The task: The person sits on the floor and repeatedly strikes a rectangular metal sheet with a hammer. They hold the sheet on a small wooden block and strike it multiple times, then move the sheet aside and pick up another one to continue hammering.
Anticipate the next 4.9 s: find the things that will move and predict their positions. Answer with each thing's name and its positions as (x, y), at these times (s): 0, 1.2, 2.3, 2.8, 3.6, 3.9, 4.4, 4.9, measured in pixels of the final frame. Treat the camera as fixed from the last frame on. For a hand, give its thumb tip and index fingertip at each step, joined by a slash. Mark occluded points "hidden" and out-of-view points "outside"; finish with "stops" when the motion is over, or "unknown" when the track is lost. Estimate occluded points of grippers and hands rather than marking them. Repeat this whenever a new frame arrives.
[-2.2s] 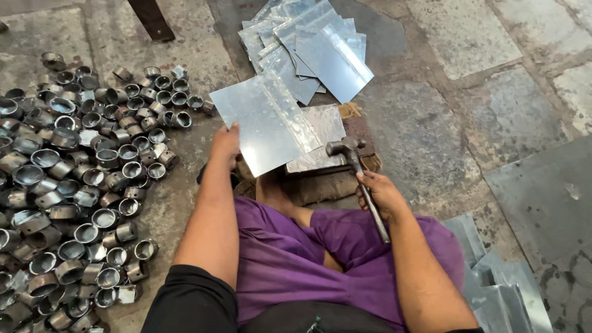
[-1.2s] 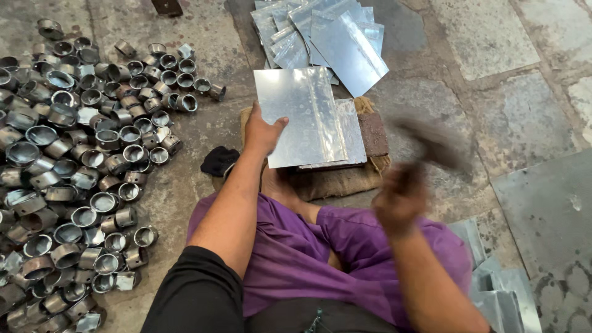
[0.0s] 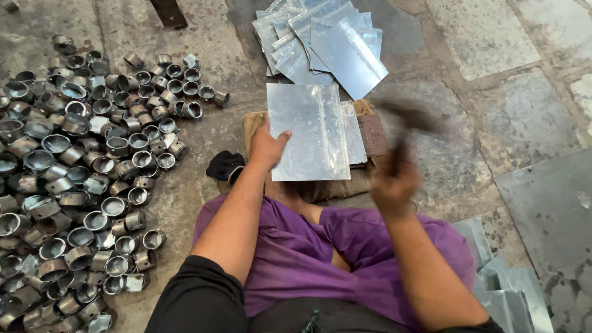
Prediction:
rectangular metal sheet: (309, 132) (306, 141) (303, 151) (298, 144) (299, 147) (298, 147) (298, 137) (296, 133)
ball-peen hammer: (401, 142) (344, 121) (370, 104) (390, 109) (386, 119) (384, 119) (376, 141) (363, 150)
left hand: (288, 132)/(275, 116) (286, 139)/(272, 120) (283, 144)/(280, 132) (274, 136)/(271, 128) (274, 138)/(274, 129) (273, 137)/(273, 129) (272, 130)/(272, 124) (268, 126)/(267, 122)
right hand: (386, 157)/(391, 142) (350, 135)/(354, 123) (367, 130)/(372, 117) (387, 131)/(398, 113) (380, 137)/(387, 120) (376, 150)/(386, 132) (370, 161)/(377, 145) (366, 169)/(371, 158)

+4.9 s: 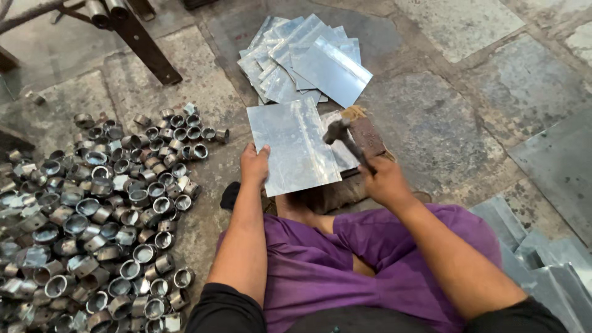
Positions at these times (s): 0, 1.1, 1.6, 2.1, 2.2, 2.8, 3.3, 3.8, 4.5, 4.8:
rectangular metal sheet: (293, 147) (283, 143) (283, 144) (280, 145) (279, 140) (267, 148) (285, 135) (287, 72) (299, 143) (293, 136)
ball-peen hammer: (353, 149) (368, 160) (357, 164) (359, 180) (364, 167) (372, 173) (371, 174) (369, 178) (377, 167) (397, 144)
left hand: (266, 147)/(266, 144) (258, 144)/(257, 140) (256, 144)/(256, 140) (255, 144)/(256, 141) (247, 143)/(251, 143) (258, 144)/(270, 144) (257, 149)/(261, 146) (277, 113)/(272, 106) (276, 153)/(269, 162) (279, 145)/(258, 149)
right hand: (361, 166)/(364, 155) (369, 176)/(371, 157) (365, 181)/(367, 162) (367, 192)/(367, 175) (369, 185)/(372, 174) (364, 179)/(372, 168) (362, 183)/(370, 168) (366, 186)/(367, 177) (375, 180)/(377, 168) (397, 181)/(410, 156)

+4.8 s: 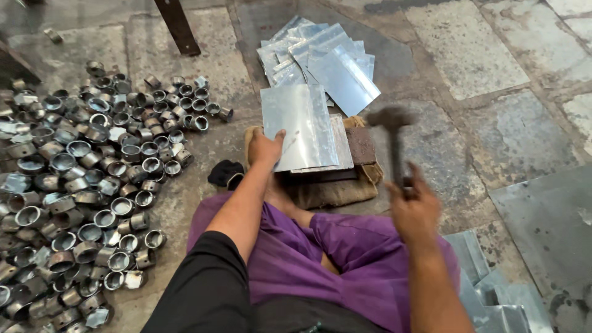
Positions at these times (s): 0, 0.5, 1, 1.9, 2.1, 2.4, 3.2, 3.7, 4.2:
rectangular metal sheet: (299, 128) (304, 126) (304, 129) (311, 146) (310, 149) (311, 158) (313, 161) stops
ball-peen hammer: (396, 153) (354, 159) (339, 163) (337, 151) (372, 125) (348, 142) (364, 120) (537, 122) (439, 107)
left hand: (283, 132)/(262, 133) (288, 129)/(264, 129) (289, 133)/(268, 130) (294, 149)/(275, 149) (294, 156)/(273, 153) (295, 160)/(274, 157) stops
right hand: (388, 187)/(405, 167) (359, 183)/(365, 175) (345, 185)/(351, 168) (353, 166)/(356, 155) (368, 156)/(375, 143) (354, 158)/(357, 146) (365, 138)/(371, 124) (451, 132)/(468, 117) (395, 136)/(409, 120)

